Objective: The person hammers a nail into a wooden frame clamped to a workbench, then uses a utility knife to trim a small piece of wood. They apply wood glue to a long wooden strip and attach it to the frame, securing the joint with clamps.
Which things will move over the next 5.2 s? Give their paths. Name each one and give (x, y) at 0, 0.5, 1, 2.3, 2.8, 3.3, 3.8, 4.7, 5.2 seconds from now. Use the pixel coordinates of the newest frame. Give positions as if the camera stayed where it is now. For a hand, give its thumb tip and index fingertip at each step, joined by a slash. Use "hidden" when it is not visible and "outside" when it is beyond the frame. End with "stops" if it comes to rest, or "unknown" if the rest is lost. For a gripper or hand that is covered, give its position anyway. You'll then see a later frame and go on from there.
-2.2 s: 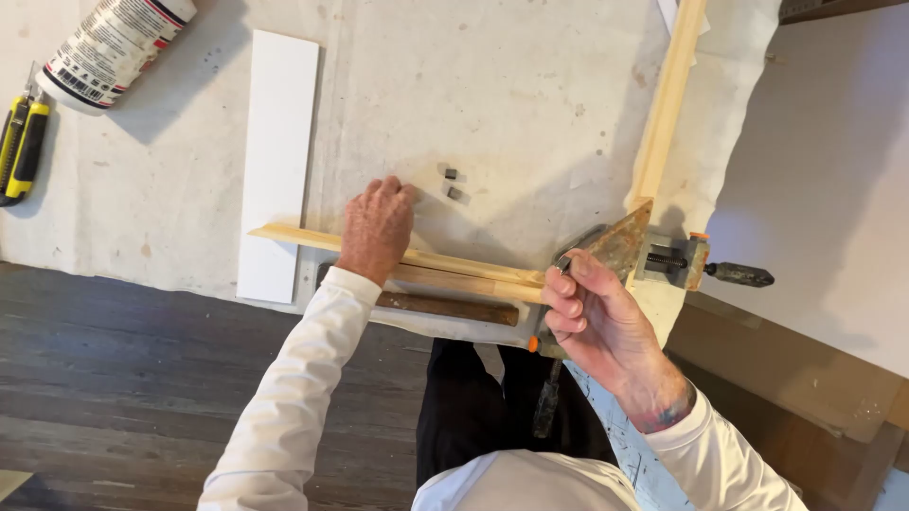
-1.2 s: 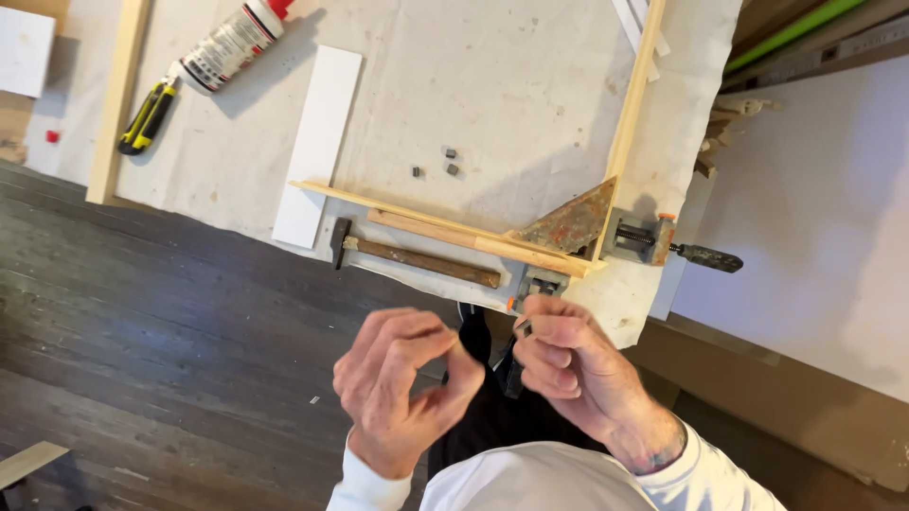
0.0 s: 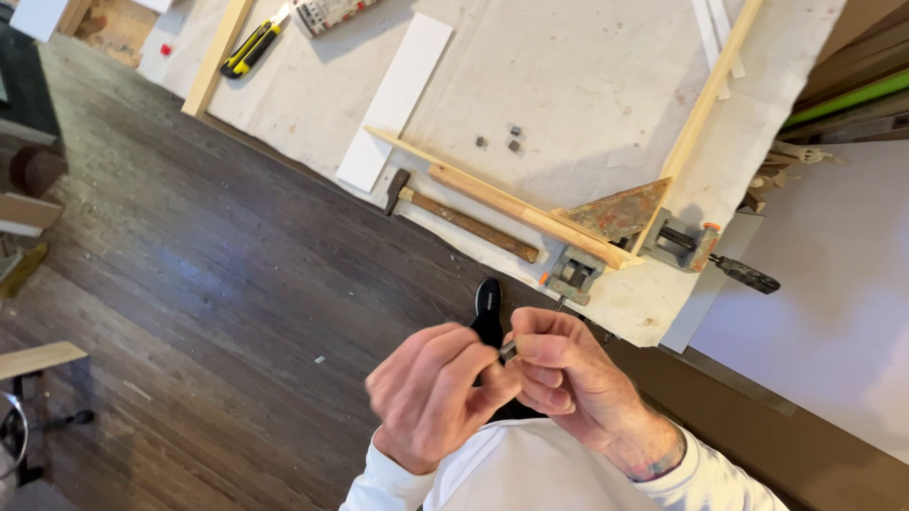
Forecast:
wooden-handled hammer: (452, 216) (452, 216) (452, 216) (452, 216) (442, 213) (421, 212) (503, 240) (526, 249) (616, 215)
small metal V-nail: (507, 351) (501, 343) (484, 358) hidden hidden hidden hidden hidden hidden
left hand: (494, 355)/(492, 357) (433, 345)/(416, 335) (459, 359)/(465, 366) (443, 378)/(444, 382) (448, 381)/(446, 377) (454, 374)/(458, 366) (482, 363)/(480, 358) (499, 375)/(495, 373) (552, 347)/(552, 344)
right hand: (514, 347)/(543, 357) (501, 342)/(536, 350) (489, 350)/(520, 366) (484, 312)/(500, 334) (493, 243)/(491, 233) (453, 280)/(448, 270) (490, 338)/(513, 337) (509, 344)/(533, 341) (571, 302)/(592, 299)

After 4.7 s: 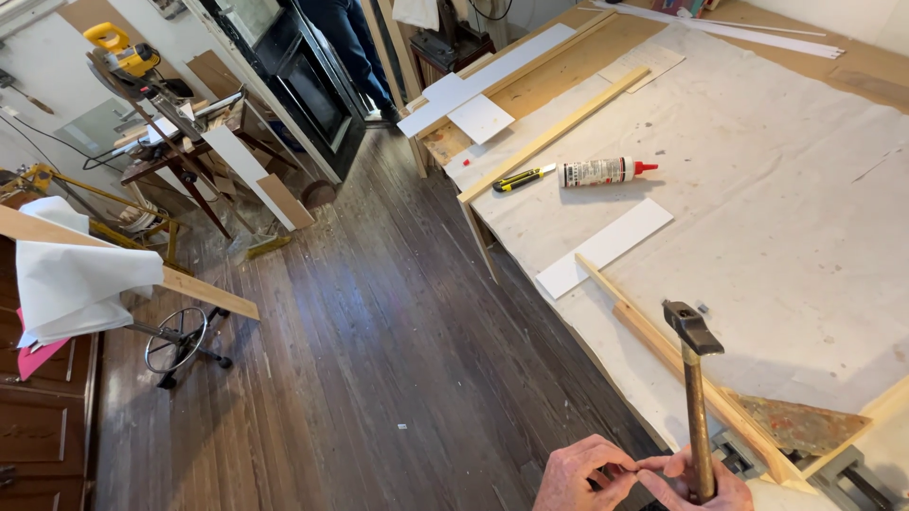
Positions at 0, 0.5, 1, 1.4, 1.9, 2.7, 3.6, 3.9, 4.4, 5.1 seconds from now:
wooden-handled hammer: (695, 390) (791, 414) outside outside outside outside outside outside outside outside
left hand: (638, 473)/(635, 470) (698, 477)/(699, 475) outside outside (784, 459)/(795, 461) (781, 463)/(783, 453) (779, 459)/(780, 451) (782, 459)/(784, 453) (779, 459)/(783, 453) (776, 462)/(773, 448)
right hand: (642, 469)/(669, 477) (711, 479)/(737, 487) outside outside outside outside outside outside outside outside

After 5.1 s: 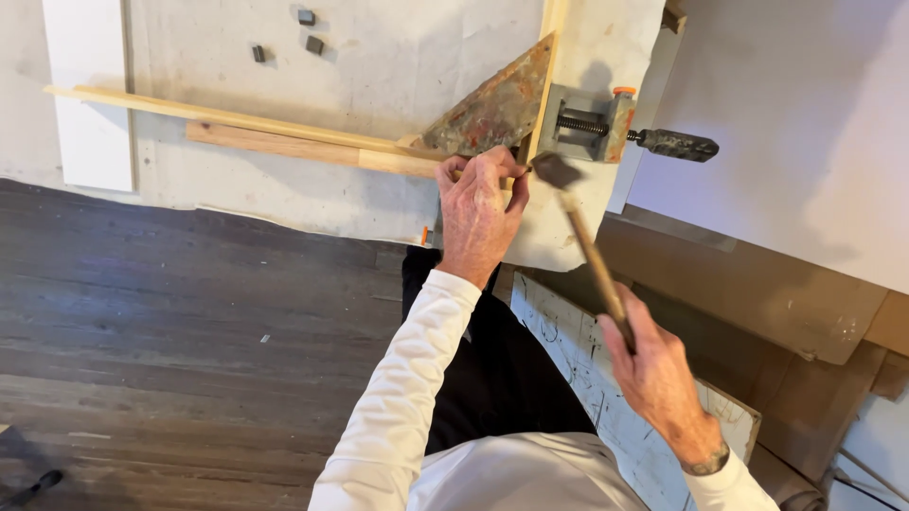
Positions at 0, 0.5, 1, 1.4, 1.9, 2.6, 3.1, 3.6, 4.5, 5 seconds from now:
wooden-handled hammer: (587, 241) (638, 260) (602, 260) (586, 230) (675, 210) (681, 216) (582, 232) (721, 241) (621, 225) (702, 228)
left hand: (517, 174)/(505, 173) (521, 180)/(519, 147) (511, 190)/(517, 99) (513, 192)/(519, 95) (509, 190)/(517, 94) (512, 191)/(518, 97) (514, 191)/(517, 95) (510, 188)/(518, 96) (521, 183)/(518, 86) (533, 230)/(528, 204)
right hand: (606, 328)/(610, 291) (652, 352)/(641, 330) (636, 349)/(639, 348) (622, 320)/(623, 317) (661, 326)/(654, 310) (669, 324)/(657, 314) (625, 308)/(633, 302) (668, 331)/(663, 319) (640, 307)/(652, 315) (705, 337)/(674, 318)

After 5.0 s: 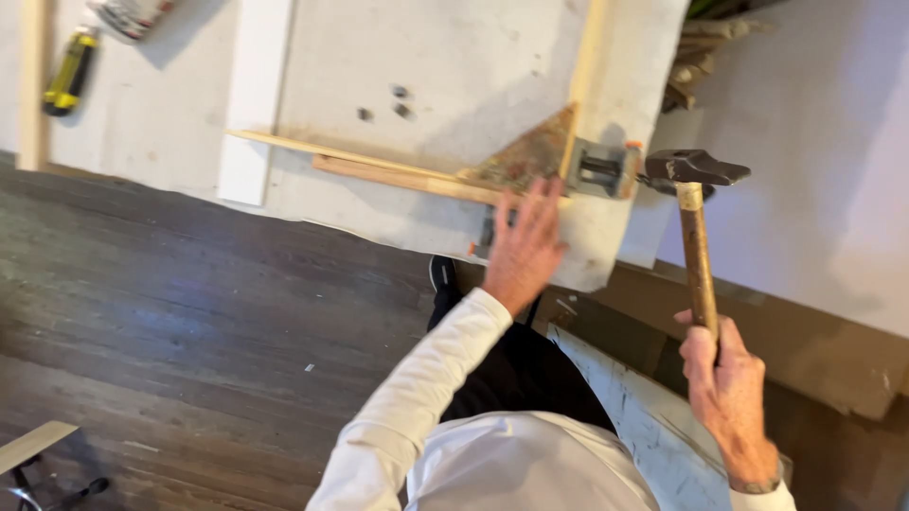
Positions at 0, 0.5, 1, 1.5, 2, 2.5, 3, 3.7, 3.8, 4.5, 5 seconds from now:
wooden-handled hammer: (695, 241) (308, 216) (362, 200) stops
rusty trapezoid plate: (528, 156) (528, 156) (528, 156) (528, 156) (528, 156) (528, 156) (528, 156) (528, 156) (528, 156) (528, 156) (549, 139)
clamp screw with black handle: (678, 189) (678, 189) (678, 189) (656, 183) (659, 197) (679, 188) (679, 186) (673, 188) (677, 180) (673, 152) (673, 152)
clamp screw with black handle: (487, 318) (487, 318) (487, 318) (489, 313) (487, 312) (486, 316) (485, 337) (482, 330) (482, 333) (486, 320) (489, 310)
left hand: (559, 246)/(555, 223) (365, 340)/(363, 350) (416, 322)/(413, 294) (510, 301)/(494, 321) (512, 318)/(484, 324) (497, 318)/(487, 314) (479, 319)/(499, 335) (482, 337)/(487, 334) (475, 327)/(493, 345) (530, 216)/(480, 176) (551, 187)/(525, 123)
right hand: (702, 331)/(678, 320) (372, 249)/(372, 222) (493, 221)/(497, 199) (636, 205)/(669, 203) (644, 210)/(665, 205) (705, 162)/(689, 227) (693, 214)/(697, 191) (706, 205)/(697, 203) (699, 213)/(698, 197) (691, 205)/(725, 158) (705, 216)/(731, 185)

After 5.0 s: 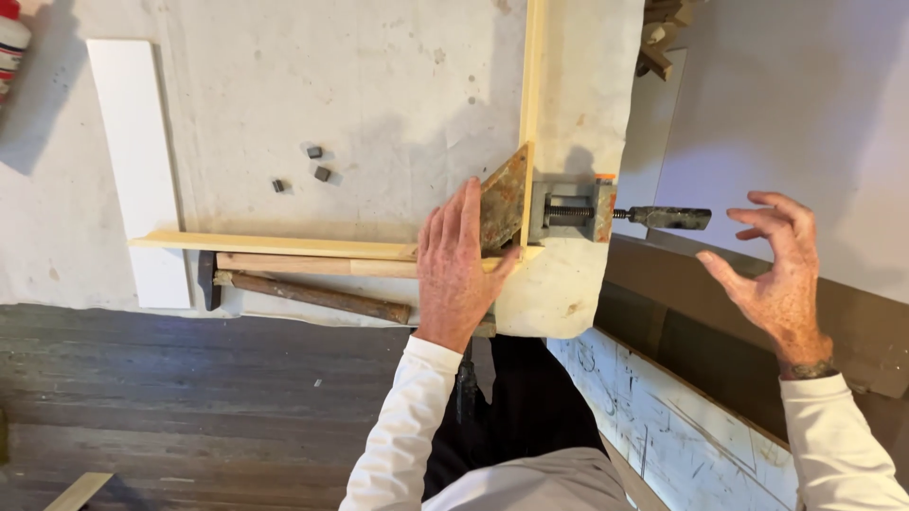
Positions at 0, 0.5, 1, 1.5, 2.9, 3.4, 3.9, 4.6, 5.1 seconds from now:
L-shaped wooden frame piece: (523, 250) (523, 250) (524, 249) (407, 377) outside hidden hidden outside (73, 380)
rusty trapezoid plate: (501, 203) (431, 130) (426, 140) stops
left hand: (515, 248)/(470, 183) (452, 170)/(403, 112) (442, 272)/(413, 247) (228, 432)/(175, 393) unknown
right hand: (705, 252)/(734, 214) (685, 174)/(689, 155) (536, 67)/(559, 42) outside unknown

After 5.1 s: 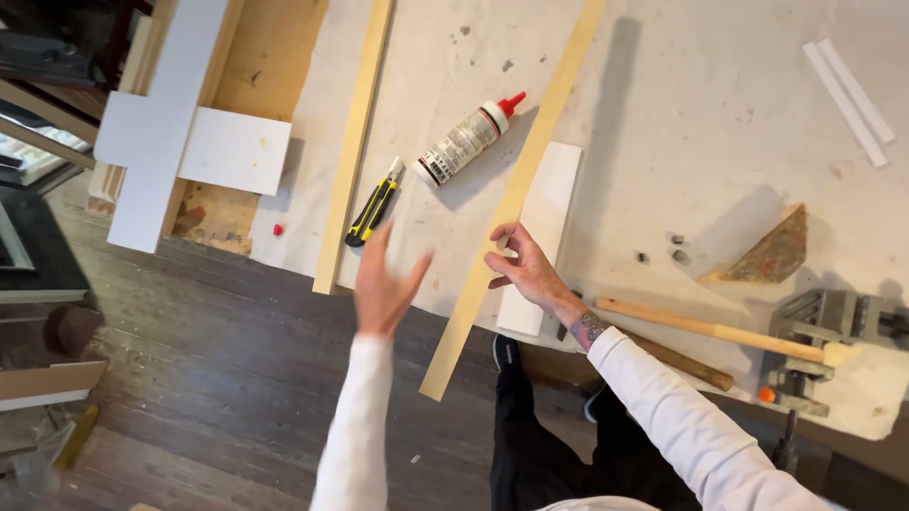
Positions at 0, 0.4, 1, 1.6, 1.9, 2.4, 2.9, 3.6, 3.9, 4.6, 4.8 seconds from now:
yellow and black utility knife: (374, 209) (374, 209) (385, 190) (404, 245) (669, 391) outside outside (892, 424) outside outside outside
white glue bottle with red nozzle: (464, 142) (452, 112) (429, 128) (429, 128) (429, 128) hidden hidden hidden hidden hidden hidden
L-shaped wooden frame piece: (432, 389) (414, 370) (419, 341) (444, 341) stops
left hand: (433, 256)/(396, 221) (440, 162)/(421, 121) (387, 192)/(375, 172) (407, 233)/(388, 217) (638, 351)/(629, 340) outside/(894, 468) (800, 372)/(824, 349) (809, 375)/(828, 352) stops
right hand: (487, 255)/(495, 237) (457, 250)/(460, 234) (452, 261)/(457, 239) (475, 261)/(477, 232) (695, 407)/(695, 367) outside (893, 384)/outside (879, 379)/(871, 363) (868, 376)/(870, 361) (894, 377)/(872, 357) (898, 388)/(880, 364)

